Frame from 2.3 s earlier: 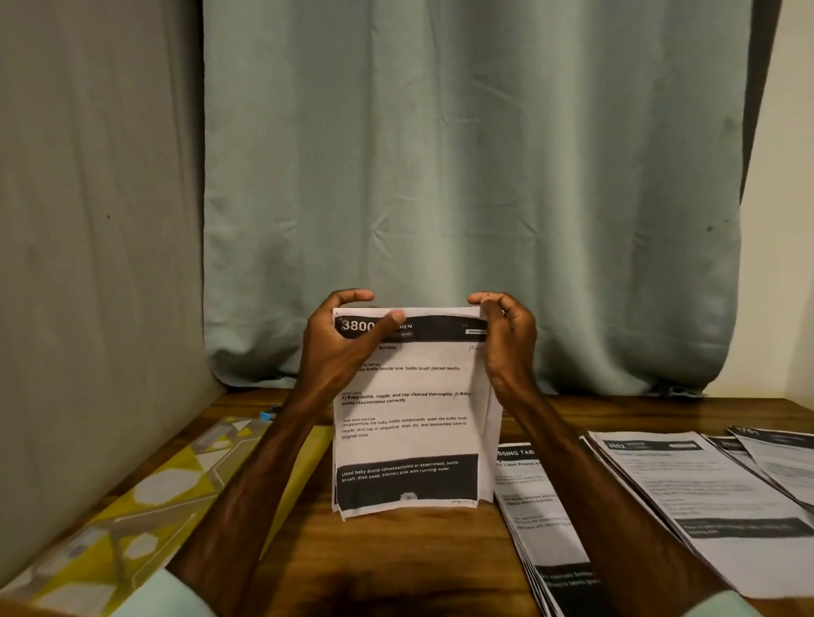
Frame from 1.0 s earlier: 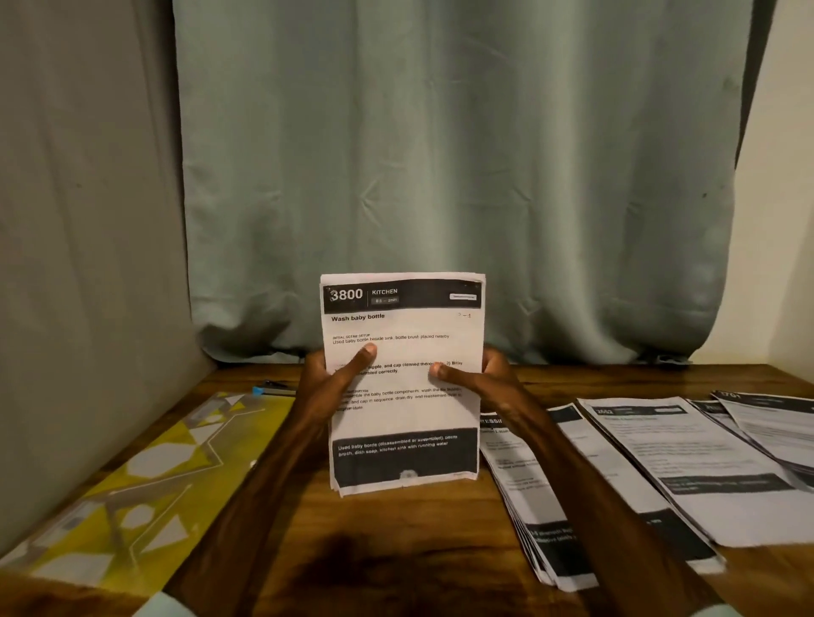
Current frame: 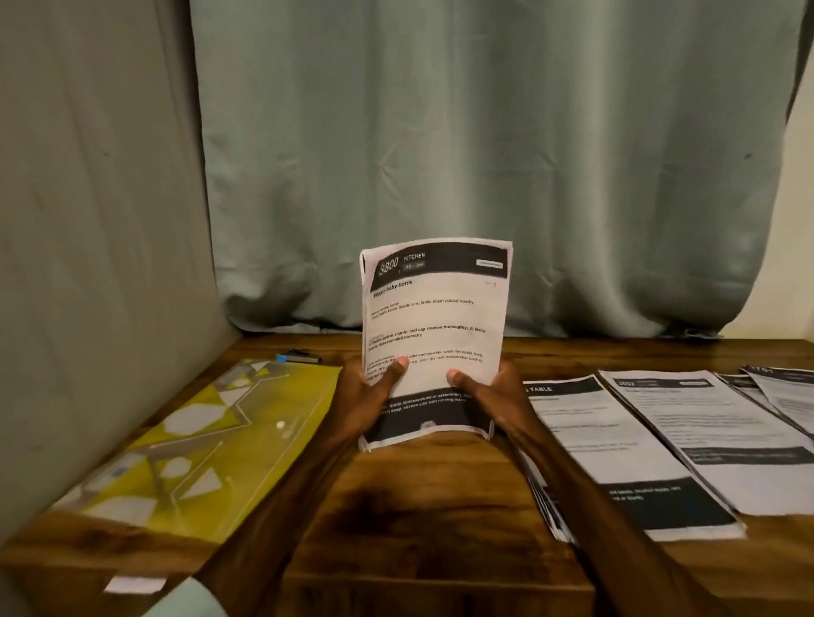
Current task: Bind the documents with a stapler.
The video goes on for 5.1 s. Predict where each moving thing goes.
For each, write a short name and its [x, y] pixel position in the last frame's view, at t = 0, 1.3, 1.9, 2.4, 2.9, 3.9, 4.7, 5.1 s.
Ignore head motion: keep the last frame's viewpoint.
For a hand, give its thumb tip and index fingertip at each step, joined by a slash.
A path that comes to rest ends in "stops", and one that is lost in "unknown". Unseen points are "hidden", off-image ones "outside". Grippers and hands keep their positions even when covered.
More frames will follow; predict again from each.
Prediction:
paper stack headed 3800 Kitchen: [432, 341] [416, 433] stops
paper stack headed Dressing Table, with doodles: [763, 401] [763, 401] [763, 401] outside outside [676, 404] [523, 379] [477, 343]
printed sheet headed 2701 Living Room: [791, 394] [791, 394] [791, 394] outside outside [652, 368] [598, 387] [613, 396]
left hand: [405, 359]/[399, 358] [504, 418]/[497, 399] outside outside outside [600, 340]/[612, 341] [507, 340]/[518, 347] [440, 319]/[448, 322]
right hand: [450, 372]/[462, 363] [534, 412]/[531, 417] outside outside outside [741, 414]/[739, 405] [654, 405]/[644, 398] [654, 409]/[652, 404]

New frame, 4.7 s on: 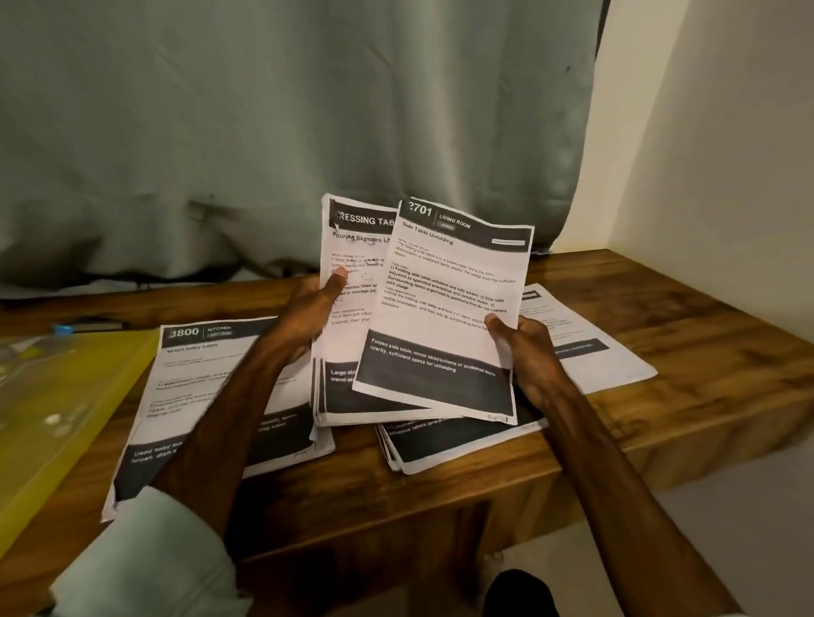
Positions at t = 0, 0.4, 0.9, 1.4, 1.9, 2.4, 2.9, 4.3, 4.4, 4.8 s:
paper stack headed Dressing Table, with doodles: [362, 312] [318, 278] [276, 241] [415, 324] [429, 329] [435, 278] [450, 279] [453, 283] [452, 284] [451, 269]
printed sheet headed 2701 Living Room: [448, 309] [461, 315] [441, 332] [488, 269] hidden hidden hidden hidden hidden hidden
left hand: [346, 271]/[359, 278] [266, 254]/[277, 258] [225, 251]/[239, 252] [355, 283]/[362, 291] [368, 274]/[378, 286] [364, 227]/[314, 185] [398, 237]/[381, 222] [432, 160]/[410, 155] [426, 158]/[405, 156] [405, 137]/[383, 141]
right hand: [487, 319]/[480, 315] [488, 324]/[488, 319] [484, 330]/[491, 325] [480, 319]/[474, 314] [470, 322]/[459, 316] [485, 265]/[486, 250] [497, 264]/[504, 254] [555, 120]/[539, 179] [547, 118]/[526, 165] [485, 251]/[496, 236]

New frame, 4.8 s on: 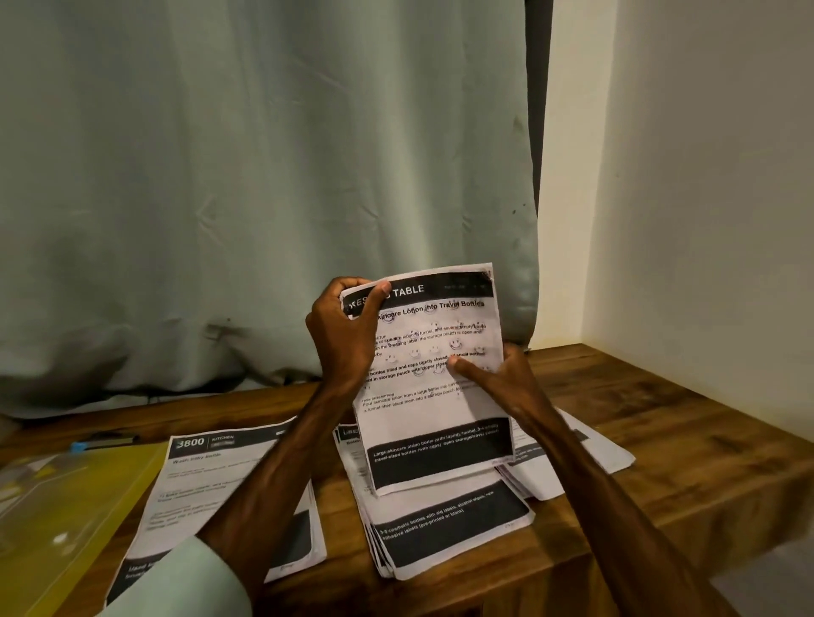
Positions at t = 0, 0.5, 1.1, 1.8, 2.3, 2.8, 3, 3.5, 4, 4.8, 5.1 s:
paper stack headed 2652: [541, 452] [541, 452] [541, 452] [541, 452] [541, 452] [541, 452] [541, 452] [541, 452] [541, 452] [527, 431] [530, 429]
paper stack headed Dressing Table, with doodles: [429, 378] [474, 365] [564, 375] [634, 395] [625, 400] [615, 405] stops
left hand: [383, 284]/[368, 285] [434, 359]/[433, 354] [516, 373]/[511, 369] [568, 459]/[550, 444] [566, 458]/[550, 434] [569, 461]/[554, 435] [568, 456]/[553, 438] [488, 435]/[489, 429] [481, 462]/[483, 447] [470, 459]/[466, 448] [469, 458]/[466, 444]
right hand: [453, 363]/[462, 349] [492, 350]/[495, 340] [587, 413]/[599, 403] [670, 414]/[687, 415] unknown

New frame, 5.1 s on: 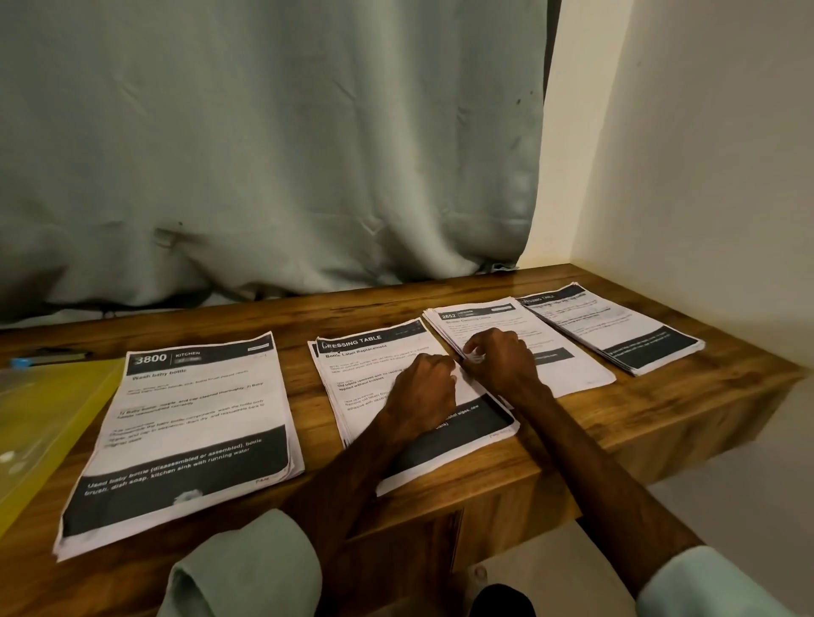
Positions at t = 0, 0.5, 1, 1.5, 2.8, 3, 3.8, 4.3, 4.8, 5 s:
paper stack headed 3800 Kitchen: [191, 430] [191, 430] [191, 430] [191, 430] [222, 403] [234, 400] [261, 363] [299, 261] [298, 294] [298, 303]
paper stack headed Dressing Table, bottle label: [394, 392] [394, 392] [394, 392] [397, 396] [435, 391] stops
paper stack headed 2652: [518, 345] [539, 339] [547, 337] [538, 340] stops
left hand: [453, 374]/[450, 360] [455, 374]/[452, 359] [452, 374]/[451, 361] [410, 394]/[359, 365] [247, 399]/[219, 380] [221, 417]/[203, 391] [191, 389]/[133, 366] [176, 255]/[189, 247] [187, 286]/[191, 272] [191, 303]/[200, 292]
right hand: [459, 364]/[467, 348] [494, 359]/[498, 341] [467, 345]/[481, 329] [435, 375]/[450, 362] [286, 405]/[297, 400] [258, 400]/[282, 386] [272, 369]/[276, 361] [329, 275]/[332, 262] [323, 301]/[331, 289] [322, 318]/[326, 302]

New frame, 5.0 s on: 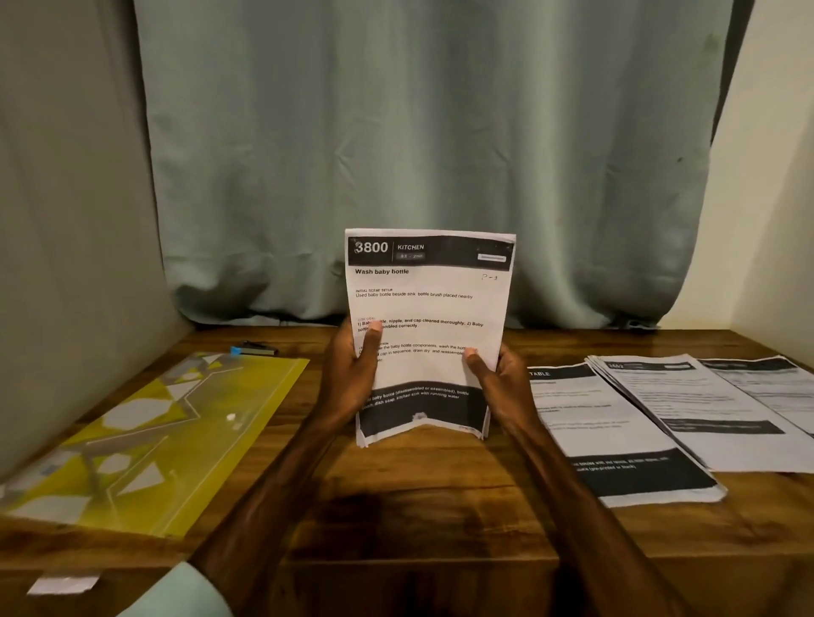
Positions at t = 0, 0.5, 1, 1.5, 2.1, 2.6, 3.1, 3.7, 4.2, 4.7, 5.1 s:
paper stack headed 3800 Kitchen: [426, 333] [400, 339] [392, 344] [411, 346] [423, 361] [416, 366] [384, 361] [381, 368] [398, 364] [396, 383] [403, 394]
left hand: [376, 323]/[380, 315] [349, 312]/[352, 307] [339, 326]/[346, 323] [356, 352]/[346, 349] [359, 342]/[353, 335] [357, 357]/[352, 351] [329, 354]/[322, 351] [324, 364]/[316, 360] [335, 357]/[331, 346] [338, 365]/[332, 360] [360, 347]/[358, 342]
right hand: [469, 350]/[472, 336] [465, 408]/[458, 387] [470, 433]/[463, 391] [468, 376]/[479, 360] [500, 348]/[508, 342] [484, 369]/[501, 361] [479, 424]/[478, 406] [486, 420]/[479, 412] [487, 400]/[481, 385] [481, 406]/[477, 394] [491, 413]/[492, 389]

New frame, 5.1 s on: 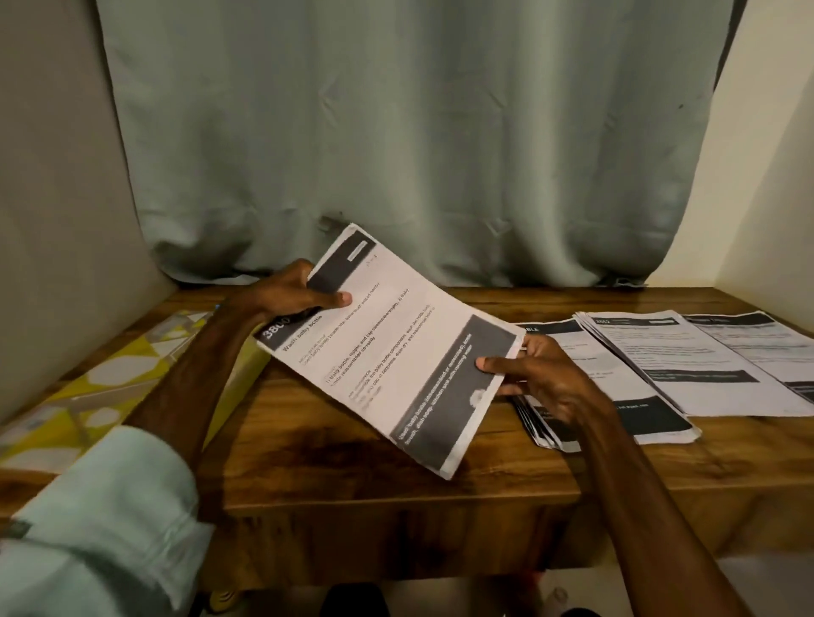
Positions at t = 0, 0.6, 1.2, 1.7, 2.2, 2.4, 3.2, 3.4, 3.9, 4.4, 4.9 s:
paper stack headed 3800 Kitchen: [394, 346] [429, 365] [391, 374] [391, 378] [406, 366] [416, 362] [404, 378] [402, 389] [402, 404] [404, 409] [404, 419]
left hand: [350, 301]/[348, 297] [384, 299]/[361, 265] [307, 404]/[314, 403] [310, 416]/[315, 415] [333, 355]/[333, 356] [340, 344]/[341, 345] [335, 281]/[332, 283] [330, 291]/[329, 292] [428, 304]/[422, 281] [427, 309]/[426, 307] [419, 312]/[418, 310]
right hand: [481, 364]/[483, 342] [447, 361]/[450, 345] [417, 374]/[417, 348] [414, 372]/[417, 351] [428, 364]/[429, 344] [438, 361]/[437, 341] [428, 349]/[425, 340] [435, 299]/[437, 302] [426, 309]/[421, 308] [428, 322]/[421, 319] [426, 328]/[417, 325]

